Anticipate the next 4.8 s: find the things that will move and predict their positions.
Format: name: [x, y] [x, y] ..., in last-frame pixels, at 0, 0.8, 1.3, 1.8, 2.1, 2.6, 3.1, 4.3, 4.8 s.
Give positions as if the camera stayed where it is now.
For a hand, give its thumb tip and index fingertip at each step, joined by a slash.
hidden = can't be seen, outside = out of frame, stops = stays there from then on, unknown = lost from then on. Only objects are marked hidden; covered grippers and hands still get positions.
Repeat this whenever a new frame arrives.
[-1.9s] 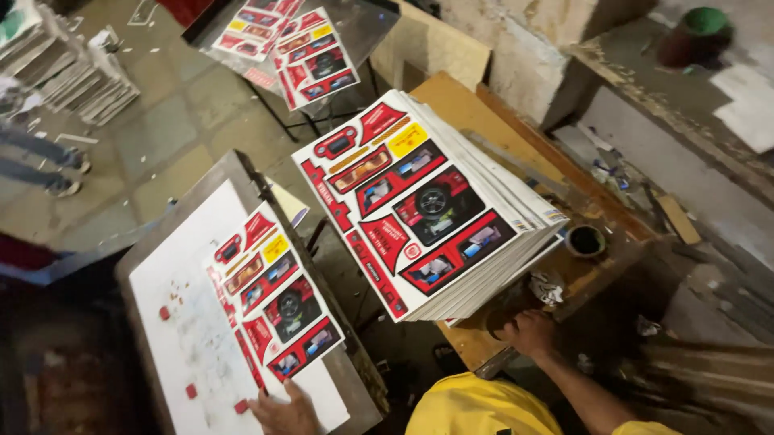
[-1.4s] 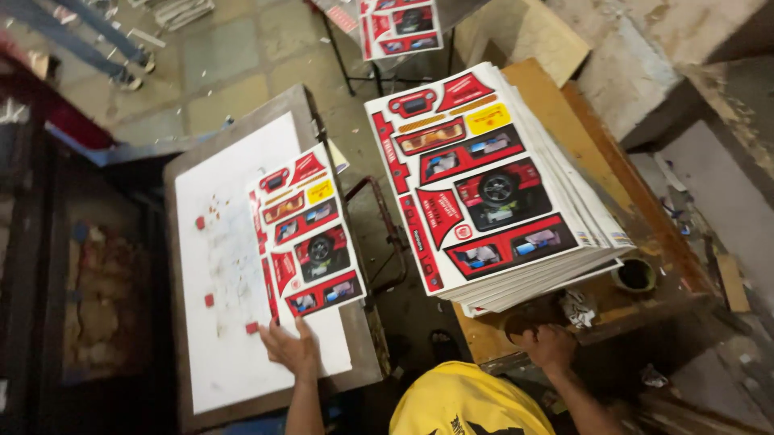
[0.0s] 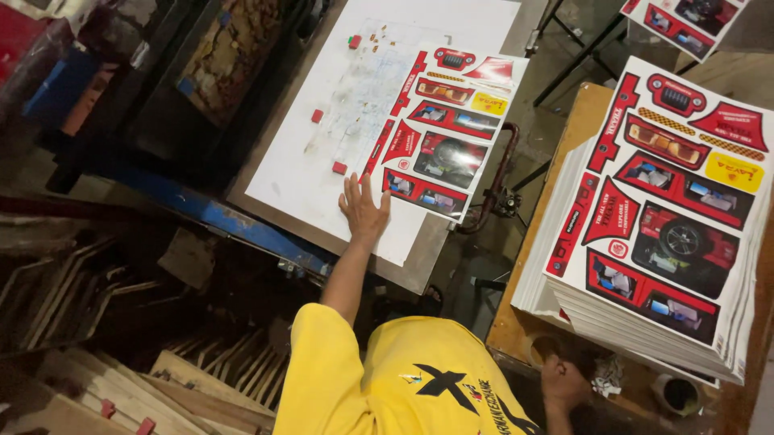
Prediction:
left hand: [388, 193]/[365, 174] [366, 209]/[335, 199] [365, 207]/[338, 197] [366, 209]/[338, 199] [365, 212]/[335, 202] [346, 211]/[310, 217] [334, 217]/[300, 237] stops
right hand: [554, 354]/[556, 370] [560, 349]/[560, 363] [558, 348]/[562, 358] [562, 351]/[564, 363] [567, 354]/[567, 364] [571, 350]/[572, 356] stops

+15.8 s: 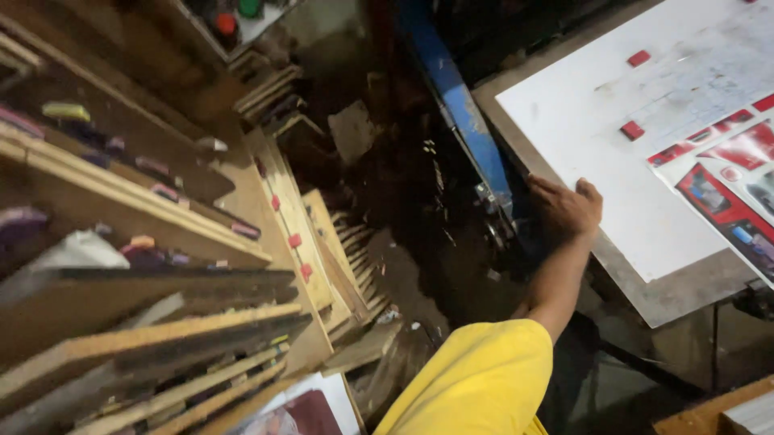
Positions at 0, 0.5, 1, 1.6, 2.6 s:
left hand: [580, 180]/[526, 175] [573, 178]/[518, 175] [565, 178]/[511, 172] [558, 186]/[505, 181] [560, 192]/[507, 187]

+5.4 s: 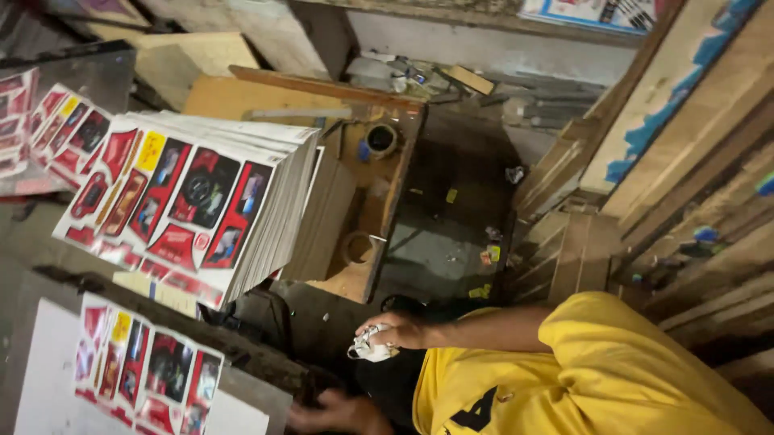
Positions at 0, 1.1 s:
crumpled white paper wad: [373, 343] [405, 348]
left hand: [324, 391]/[291, 405] [327, 379]/[336, 323]
right hand: [375, 338]/[360, 332] [429, 400]/[386, 357]

